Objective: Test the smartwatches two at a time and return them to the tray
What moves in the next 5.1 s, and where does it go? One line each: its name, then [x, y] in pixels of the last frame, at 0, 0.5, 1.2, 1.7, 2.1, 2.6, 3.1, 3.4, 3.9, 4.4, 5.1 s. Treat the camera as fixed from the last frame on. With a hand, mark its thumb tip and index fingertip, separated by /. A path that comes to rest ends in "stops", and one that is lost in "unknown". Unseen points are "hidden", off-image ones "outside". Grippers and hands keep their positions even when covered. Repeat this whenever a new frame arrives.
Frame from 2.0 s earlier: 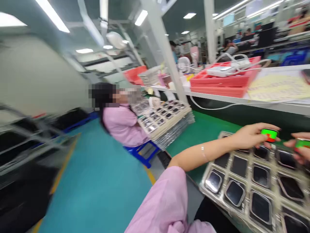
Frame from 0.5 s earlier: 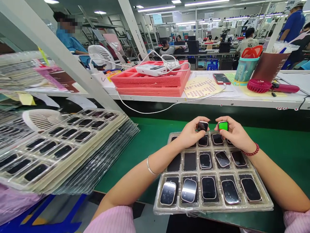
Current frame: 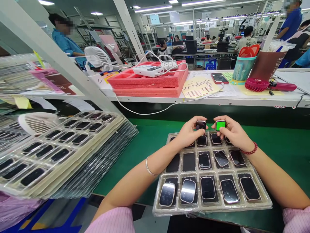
square smartwatch with metallic rim: [201, 126] [200, 125] [197, 116] [203, 124] [202, 127] stops
square smartwatch with metallic rim: [220, 126] [218, 126] [226, 114] [219, 125] [219, 127] stops
left hand: [205, 132]/[207, 121] [204, 133]/[206, 122] [194, 113]/[204, 117] [209, 134]/[206, 119] [206, 131]/[208, 121] [208, 132]/[209, 122] [205, 135]/[209, 124] [205, 135]/[209, 124] [207, 129]/[208, 125] [207, 133]/[209, 125] [203, 137]/[207, 121]
right hand: [218, 130]/[214, 120] [218, 133]/[212, 120] [228, 112]/[217, 115] [216, 133]/[214, 120] [217, 132]/[214, 124] [217, 133]/[215, 126] [216, 134]/[213, 124] [215, 135]/[212, 125] [215, 129]/[212, 125] [215, 134]/[211, 125] [218, 135]/[213, 124]

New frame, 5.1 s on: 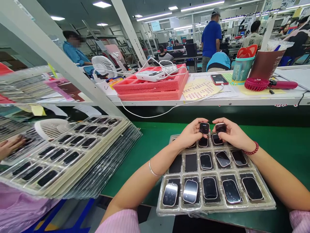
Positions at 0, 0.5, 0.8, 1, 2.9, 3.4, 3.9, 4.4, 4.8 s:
square smartwatch with metallic rim: [204, 128] [249, 205] [226, 146] [207, 120] [203, 133] [202, 131] [202, 129] [206, 127] [208, 130]
square smartwatch with metallic rim: [221, 128] [220, 125] [240, 126] [272, 172] [243, 131] [220, 130] [219, 131] [217, 127] [216, 131]
left hand: [204, 137]/[207, 122] outside/[280, 219] [223, 159]/[235, 134] [210, 126]/[210, 113] [204, 149]/[208, 126] [207, 134]/[208, 127] [205, 136]/[208, 123] [208, 129]/[206, 116] [211, 134]/[208, 119]
right hand: [218, 135]/[213, 124] [221, 122]/[214, 118] [247, 122]/[235, 118] [301, 178]/[255, 158] [241, 141]/[231, 120] [218, 133]/[213, 125] [218, 137]/[211, 127] [218, 131]/[213, 120] [216, 137]/[212, 127]

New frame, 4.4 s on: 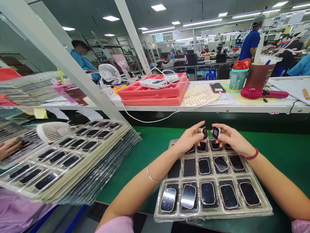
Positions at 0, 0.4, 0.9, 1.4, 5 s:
square smartwatch with metallic rim: [205, 133] [207, 135] [207, 136] [206, 134] [175, 165]
square smartwatch with metallic rim: [216, 133] [214, 136] [214, 137] [215, 133] [189, 162]
left hand: [207, 134]/[205, 122] [209, 139]/[207, 125] [210, 140]/[208, 128] [208, 136]/[208, 128] [183, 219]/[202, 186]
right hand: [216, 136]/[212, 126] [214, 142]/[210, 132] [214, 143]/[210, 133] [215, 137]/[211, 127] [235, 163]/[229, 155]

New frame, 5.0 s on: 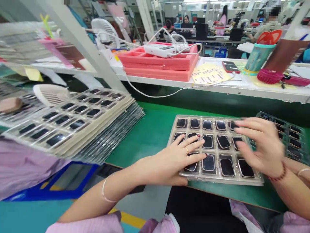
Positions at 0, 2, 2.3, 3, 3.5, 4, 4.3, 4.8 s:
square smartwatch with metallic rim: [208, 141] [215, 138] [210, 109] [211, 113] [213, 115] [212, 115] [213, 115] [214, 115]
square smartwatch with metallic rim: [223, 142] [231, 132] [231, 111] [224, 113] [228, 115] stops
left hand: [185, 183]/[205, 160] [220, 131]/[213, 130] [217, 106]/[215, 102] [212, 117]/[216, 109] [215, 114]/[218, 113] [215, 117]/[217, 113] [218, 116]/[217, 113] [221, 116]/[218, 113]
right hand: [241, 143]/[239, 134] [224, 133]/[233, 129] [229, 108]/[225, 105] [224, 116]/[220, 107] [227, 114]/[221, 110] [225, 116]/[221, 111] stops

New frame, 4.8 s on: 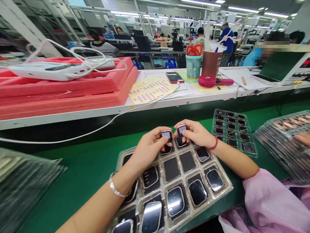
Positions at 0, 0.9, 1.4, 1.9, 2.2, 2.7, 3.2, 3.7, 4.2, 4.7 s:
left hand: [173, 135]/[172, 131] [168, 139]/[168, 129] [166, 139]/[167, 129] [165, 132]/[168, 126] [172, 132]/[168, 124] [172, 134]/[170, 125] [169, 136]/[169, 125] [167, 144]/[171, 128] [168, 139]/[174, 135] [169, 138]/[175, 132]
right hand: [179, 134]/[174, 128] [180, 135]/[173, 124] [179, 137]/[172, 128] [179, 131]/[174, 126] [181, 129]/[174, 123] [182, 133]/[174, 120] [182, 134]/[172, 120] [181, 137]/[173, 124] [176, 134]/[173, 132] [179, 135]/[174, 133]

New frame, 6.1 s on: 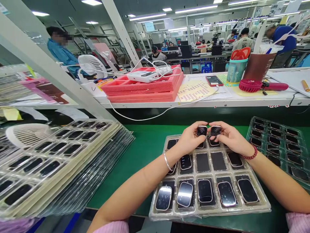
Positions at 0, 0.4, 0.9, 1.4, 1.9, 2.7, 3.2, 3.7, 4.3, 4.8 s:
square smartwatch with metallic rim: [216, 131] [216, 131] [216, 132] [216, 129] [217, 130] [217, 132] [218, 133] [220, 136] [219, 131] [219, 133]
left hand: [205, 137]/[208, 125] [205, 137]/[208, 125] [205, 136]/[208, 128] [200, 138]/[207, 125] [204, 136]/[207, 125] [205, 136]/[207, 126] [208, 133]/[207, 130] [203, 127]/[207, 129] [204, 134]/[208, 126] [206, 135]/[207, 128]
right hand: [215, 137]/[209, 127] [215, 138]/[209, 126] [215, 137]/[209, 126] [216, 135]/[210, 124] [215, 136]/[210, 125] [215, 137]/[210, 127] [214, 133]/[210, 129] [214, 138]/[212, 137] [215, 137]/[211, 128] [215, 138]/[211, 130]

